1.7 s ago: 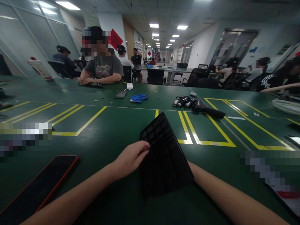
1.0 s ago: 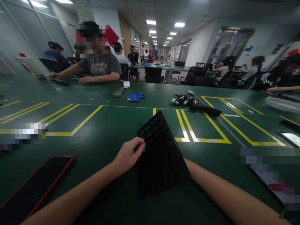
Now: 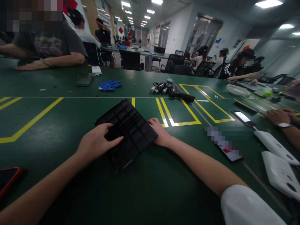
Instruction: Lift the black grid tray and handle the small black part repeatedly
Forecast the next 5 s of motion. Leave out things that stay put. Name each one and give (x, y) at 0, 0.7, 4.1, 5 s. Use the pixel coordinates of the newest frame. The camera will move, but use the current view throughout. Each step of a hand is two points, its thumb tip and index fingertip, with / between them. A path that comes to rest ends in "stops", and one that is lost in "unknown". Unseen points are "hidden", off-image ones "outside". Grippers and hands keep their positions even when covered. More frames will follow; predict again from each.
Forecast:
black grid tray: (127, 133) (106, 129) (136, 144) (135, 145)
left hand: (122, 138)/(112, 127) (129, 162)/(143, 149) (118, 147)/(121, 146) (121, 145)/(123, 145)
right hand: (145, 134)/(140, 127) (142, 148)/(136, 138) unknown

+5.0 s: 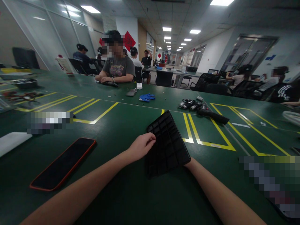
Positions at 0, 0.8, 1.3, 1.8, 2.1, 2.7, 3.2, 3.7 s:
black grid tray: (166, 144) (167, 144) (134, 127) (131, 127) stops
left hand: (155, 142)/(155, 143) (157, 148)/(156, 139) (133, 129)/(128, 127) (146, 139)/(154, 134) (155, 152)/(164, 148) (166, 173)/(170, 168) (150, 139)/(151, 141) (132, 128)/(126, 128)

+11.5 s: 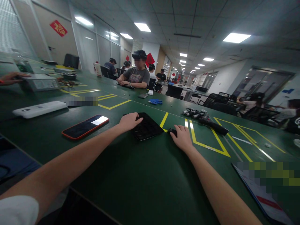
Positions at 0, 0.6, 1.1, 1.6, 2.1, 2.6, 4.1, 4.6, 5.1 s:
black grid tray: (144, 126) (141, 126) (141, 126) (141, 126) (143, 128) (161, 134) (159, 140) stops
right hand: (172, 131)/(174, 125) (156, 153)/(150, 146) (173, 137)/(174, 131) (173, 137)/(174, 131) (173, 136)/(176, 128) (160, 140)/(159, 132) (155, 143)/(154, 131) unknown

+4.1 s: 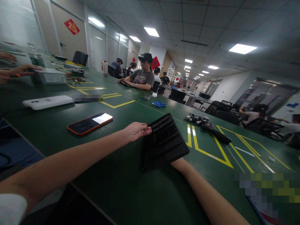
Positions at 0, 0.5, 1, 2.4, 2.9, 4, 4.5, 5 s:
black grid tray: (163, 143) (164, 143) (164, 143) (165, 142) (153, 127) (139, 123) stops
small black part with white label: hidden hidden hidden hidden (173, 138) (184, 138) stops
left hand: (147, 128)/(147, 125) (153, 134)/(155, 134) (151, 139)/(154, 141) (158, 148)/(156, 136) (150, 133)/(146, 124) (161, 159)/(164, 162) (154, 145)/(154, 147) (135, 114)/(134, 114)

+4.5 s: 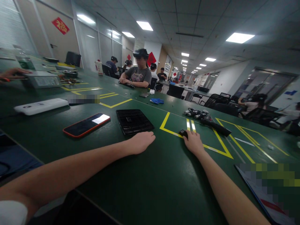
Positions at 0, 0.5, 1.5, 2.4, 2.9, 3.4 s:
black grid tray: (134, 122) (134, 122) (134, 122) (134, 122) (137, 121) (159, 125)
small black part with white label: (184, 134) (184, 134) (184, 133) (184, 133) (184, 134) (172, 134)
left hand: (153, 142)/(153, 144) (132, 113)/(130, 112) unknown
right hand: (184, 136)/(185, 131) (184, 136)/(185, 131) (184, 135)/(185, 130) (184, 135)/(185, 131) (183, 136)/(184, 130) (168, 136)/(168, 129)

